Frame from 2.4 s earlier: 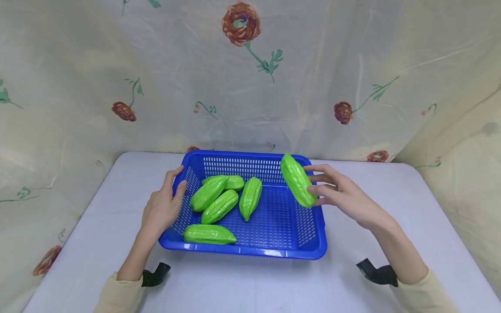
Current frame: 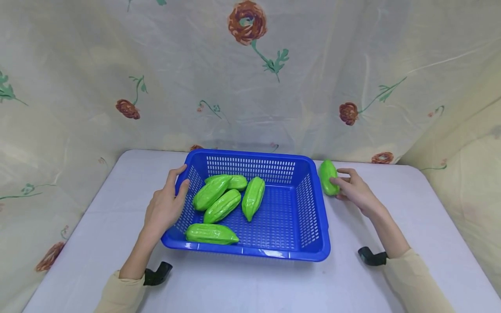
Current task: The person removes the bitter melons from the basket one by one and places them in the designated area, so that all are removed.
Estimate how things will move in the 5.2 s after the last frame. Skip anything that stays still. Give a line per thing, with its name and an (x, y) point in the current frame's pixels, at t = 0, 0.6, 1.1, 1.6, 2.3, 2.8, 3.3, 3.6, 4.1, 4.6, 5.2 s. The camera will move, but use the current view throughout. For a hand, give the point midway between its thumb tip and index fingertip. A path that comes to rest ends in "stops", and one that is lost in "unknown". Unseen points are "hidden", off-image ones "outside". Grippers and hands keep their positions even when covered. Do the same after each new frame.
left hand: (197, 172) (197, 172) (197, 172) (197, 172) (193, 178) (194, 181) (194, 175) (197, 171) stops
right hand: (336, 171) (342, 166) (324, 153) (290, 162) (262, 178) (258, 184) (254, 183) (255, 186) (255, 193) (259, 192) (257, 197)

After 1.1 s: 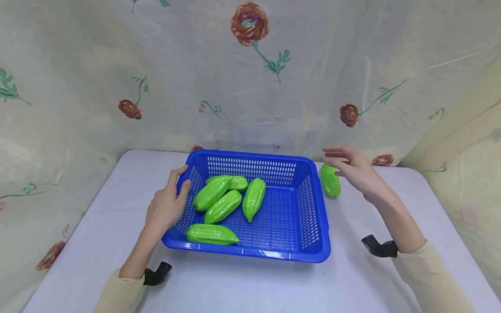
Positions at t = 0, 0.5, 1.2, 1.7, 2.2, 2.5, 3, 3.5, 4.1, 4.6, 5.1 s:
left hand: (198, 172) (198, 172) (194, 179) (194, 182) (195, 175) (198, 172) stops
right hand: (325, 154) (291, 162) (263, 179) (258, 184) (255, 184) (256, 187) (256, 194) (260, 193) (258, 198) (255, 203) (255, 196)

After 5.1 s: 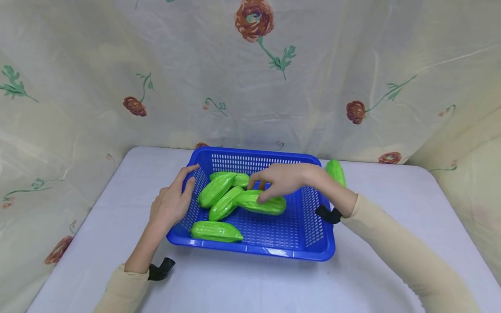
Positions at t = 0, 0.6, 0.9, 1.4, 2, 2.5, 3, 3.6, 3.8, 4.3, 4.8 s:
green bitter melon: (261, 202) (285, 185) (301, 171) (334, 154) (355, 160) (362, 174) (362, 177) (357, 178) stops
right hand: (258, 194) (283, 171) (303, 158) (338, 148) (359, 154) (363, 168) (360, 172) (361, 170) (363, 169) (366, 155) (332, 155)

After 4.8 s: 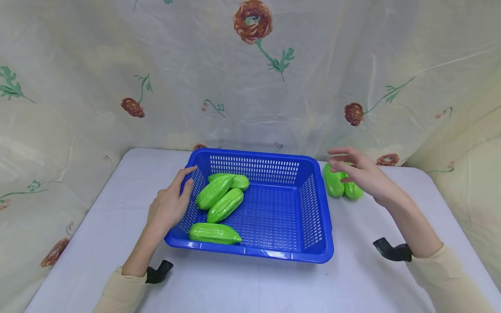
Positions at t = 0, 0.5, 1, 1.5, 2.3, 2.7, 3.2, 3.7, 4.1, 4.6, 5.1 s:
right hand: (330, 157) (305, 158) (284, 163) (261, 167) (234, 184) (229, 203) (230, 217) (230, 228) (230, 228) (230, 226) (230, 224)

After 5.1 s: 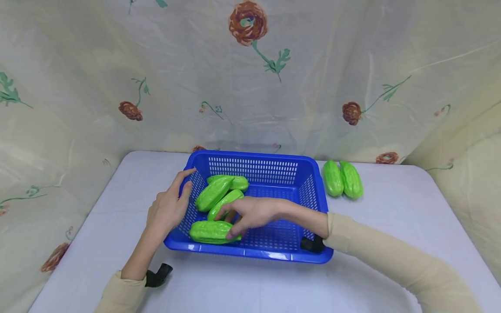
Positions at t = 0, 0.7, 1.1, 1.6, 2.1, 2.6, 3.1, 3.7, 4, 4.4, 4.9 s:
green bitter melon: (214, 232) (220, 221) (229, 209) (249, 195) (271, 184) (302, 165) (339, 154) (371, 162) (375, 174) (371, 177) (368, 178)
right hand: (229, 225) (234, 213) (242, 203) (262, 190) (285, 181) (314, 166) (347, 160) (375, 168) (378, 178) (375, 180) (374, 180)

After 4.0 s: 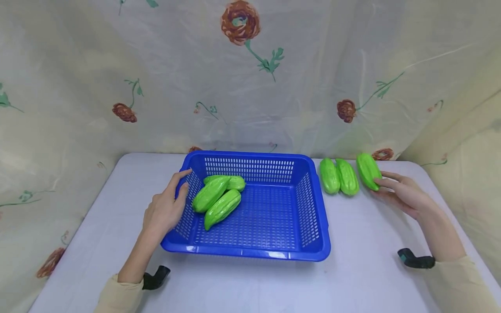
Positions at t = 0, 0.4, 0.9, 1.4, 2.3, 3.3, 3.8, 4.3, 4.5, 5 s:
right hand: (374, 174) (371, 177) (370, 177) (370, 176) (373, 175) (348, 161) (318, 165) (297, 171) (289, 175) (264, 178)

